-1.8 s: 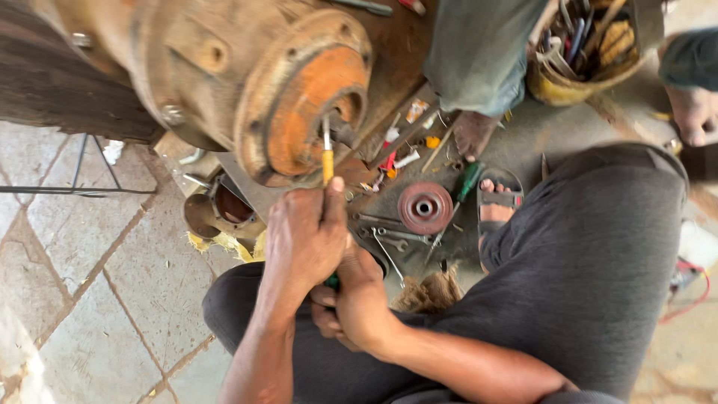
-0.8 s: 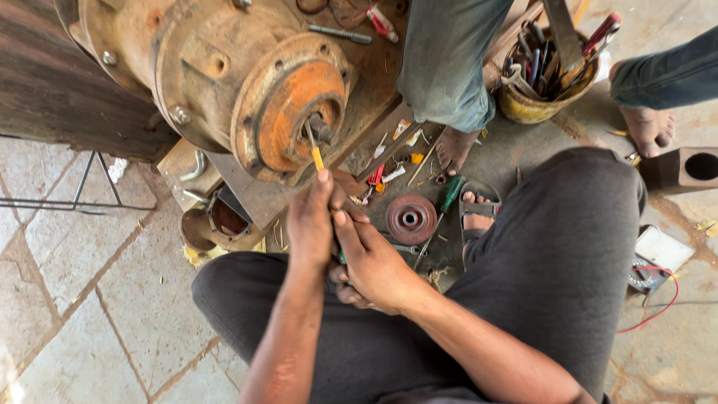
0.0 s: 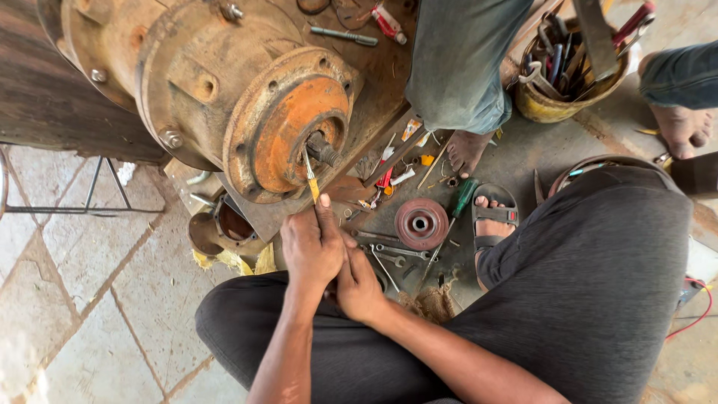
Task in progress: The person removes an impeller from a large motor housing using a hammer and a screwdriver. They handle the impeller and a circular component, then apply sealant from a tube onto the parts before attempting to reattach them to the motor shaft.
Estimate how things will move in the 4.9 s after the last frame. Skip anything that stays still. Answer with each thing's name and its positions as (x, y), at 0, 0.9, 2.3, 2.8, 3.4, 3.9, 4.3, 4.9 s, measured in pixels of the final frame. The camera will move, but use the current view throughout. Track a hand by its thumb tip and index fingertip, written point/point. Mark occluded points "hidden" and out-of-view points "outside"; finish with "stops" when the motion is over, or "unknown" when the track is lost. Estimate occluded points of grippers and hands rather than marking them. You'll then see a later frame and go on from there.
screwdriver with green handle and yellow shaft: (321, 211) (360, 202) (569, 88) stops
left hand: (330, 203)/(332, 226) (346, 169)/(364, 203) (229, 204)/(269, 222) (204, 206)/(239, 201) (203, 206)/(241, 200) (201, 210)/(240, 207) (203, 212)/(236, 208) (289, 178)/(263, 182)
right hand: (343, 254)/(335, 234) (383, 219)/(373, 257) (567, 118)/(550, 114) (318, 160)/(322, 142) (317, 154)/(312, 143) (316, 149)/(322, 137) (424, 151)/(416, 159) (397, 174)/(395, 190)

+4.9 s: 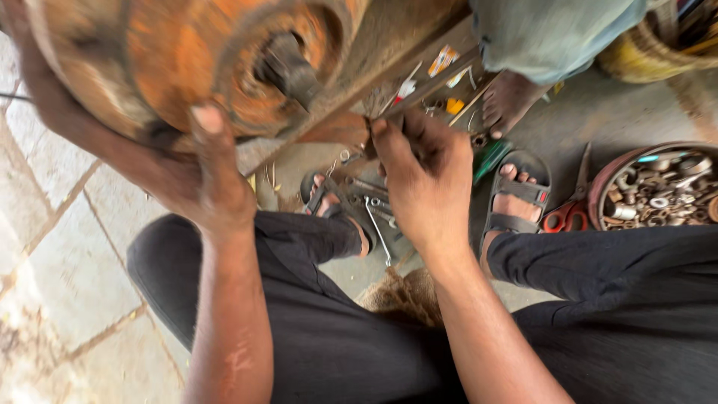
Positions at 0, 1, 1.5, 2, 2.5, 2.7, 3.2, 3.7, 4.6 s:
round reddish-brown impeller: (401, 188) (401, 188) (401, 188) (401, 188) (401, 188) (401, 188) (406, 197) (410, 205) (299, 178)
left hand: (183, 113)/(151, 111) (197, 128)/(31, 69) (195, 140)/(15, 74) (189, 136)/(2, 71) (198, 135)/(7, 73) (184, 136)/(19, 80) (195, 121)/(33, 62) (150, 147)/(37, 64) (293, 164)/(354, 121)
right hand: (384, 124)/(376, 148) (343, 165)/(347, 154) (316, 187)/(313, 187) (296, 211)/(295, 200) (425, 163)/(438, 146) (418, 209)/(433, 161) (411, 206)/(414, 162) (393, 214)/(403, 190) (194, 210)/(251, 50)

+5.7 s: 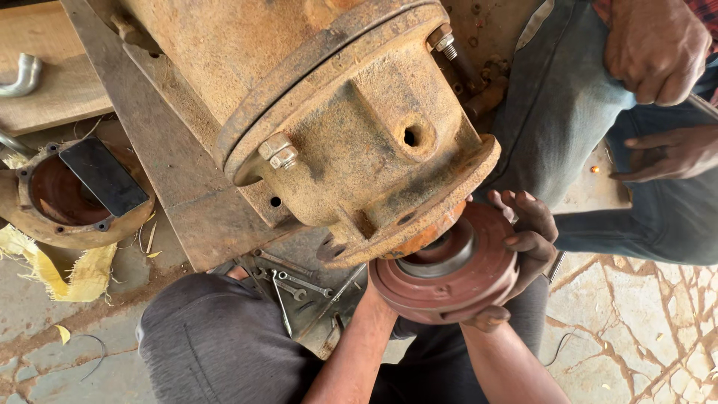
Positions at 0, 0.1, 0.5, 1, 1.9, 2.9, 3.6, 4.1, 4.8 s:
round reddish-brown impeller: (444, 265) (442, 261) (438, 260) (429, 261) hidden hidden hidden (463, 264) (457, 282)
left hand: (381, 223)/(415, 220) (386, 222)/(418, 220) (402, 233)/(440, 222) (408, 226)/(438, 212) (507, 256)/(512, 209) (488, 280)/(494, 241) (506, 266)/(510, 229) (479, 293)/(491, 254) (396, 304)/(380, 304)
right hand: (500, 322)/(507, 237) (480, 318)/(501, 235) (475, 293)/(494, 222) (448, 297)/(480, 222) (445, 203)/(418, 191) (460, 198)/(444, 189) (453, 206)/(437, 190) (491, 197)/(462, 189) (515, 255)/(488, 206)

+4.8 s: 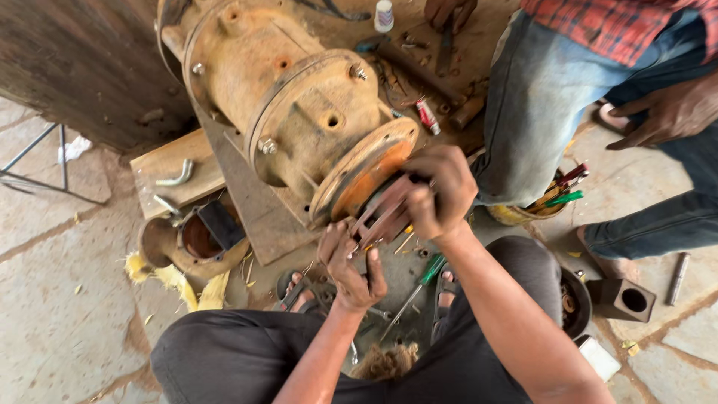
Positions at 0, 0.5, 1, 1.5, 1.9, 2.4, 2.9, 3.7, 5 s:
round reddish-brown impeller: (387, 212) (413, 210) (388, 233) (401, 222) (410, 214) (398, 216) (387, 219) (401, 206) hidden
left hand: (373, 252)/(354, 244) (411, 212)/(414, 194) (373, 257)/(351, 251) (449, 200)/(442, 178) (408, 224)/(403, 200) (445, 200)/(445, 174) (368, 260)/(356, 257) (374, 261)/(375, 251) (455, 201)/(462, 176)
right hand: (420, 187)/(414, 166) (449, 182)/(426, 179) (405, 204)/(404, 189) (446, 196)/(419, 179) (463, 178)/(441, 165) (447, 193)/(417, 178) (429, 198)/(425, 170) (450, 181)/(443, 159) (448, 189)/(439, 178)

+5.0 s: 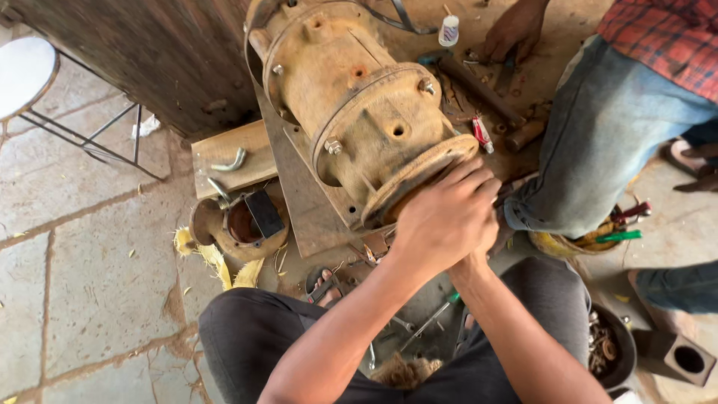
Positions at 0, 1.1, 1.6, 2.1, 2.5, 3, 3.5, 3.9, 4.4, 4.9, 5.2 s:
round reddish-brown impeller: hidden (435, 230) (472, 194) (441, 210) (453, 212) (440, 214) (436, 217) (441, 216) (435, 227) (443, 212) (446, 220)
left hand: (483, 207)/(492, 183) (417, 256)/(434, 241) (314, 269)/(309, 254) outside/(3, 345) (51, 294)/(95, 275) (414, 260)/(389, 257) (406, 256)/(391, 250) (409, 253)/(386, 267) (422, 250)/(395, 252) (419, 267)/(420, 269) (414, 261)/(405, 265)
right hand: (477, 201)/(469, 191) (464, 196)/(468, 181) (507, 183)/(498, 176) (445, 192)/(463, 183) (492, 181)/(485, 178) (476, 192)/(470, 175) (488, 194)/(485, 178) (489, 196)/(484, 184) (492, 204)/(462, 195) (496, 190)/(493, 172) (497, 201)/(469, 188)

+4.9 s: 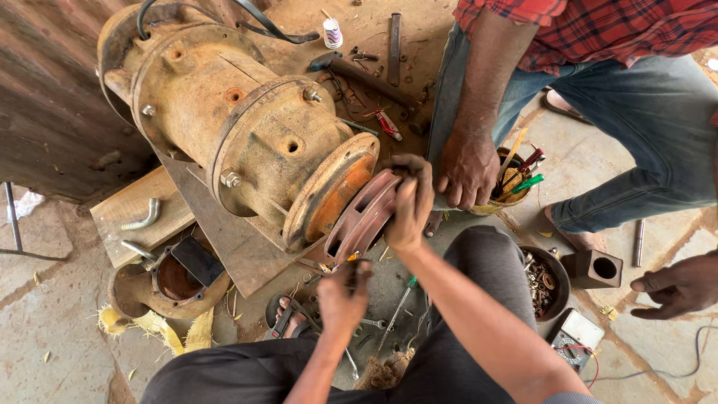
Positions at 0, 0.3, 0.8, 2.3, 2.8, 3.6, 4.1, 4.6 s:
round reddish-brown impeller: (365, 215) (375, 214) (378, 207) (351, 222) (362, 225) (332, 224) (355, 230) (363, 225)
left hand: (364, 267)/(366, 268) (356, 264)/(350, 270) (383, 294)/(379, 287) (285, 270)/(281, 264) (249, 153)/(233, 120) stops
right hand: (406, 181)/(401, 162) (415, 184)/(388, 177) (415, 159)/(391, 157) (337, 222)/(386, 186) (339, 269)/(366, 239) (321, 243)/(336, 186) (377, 206)/(370, 172) (395, 203)/(374, 174)

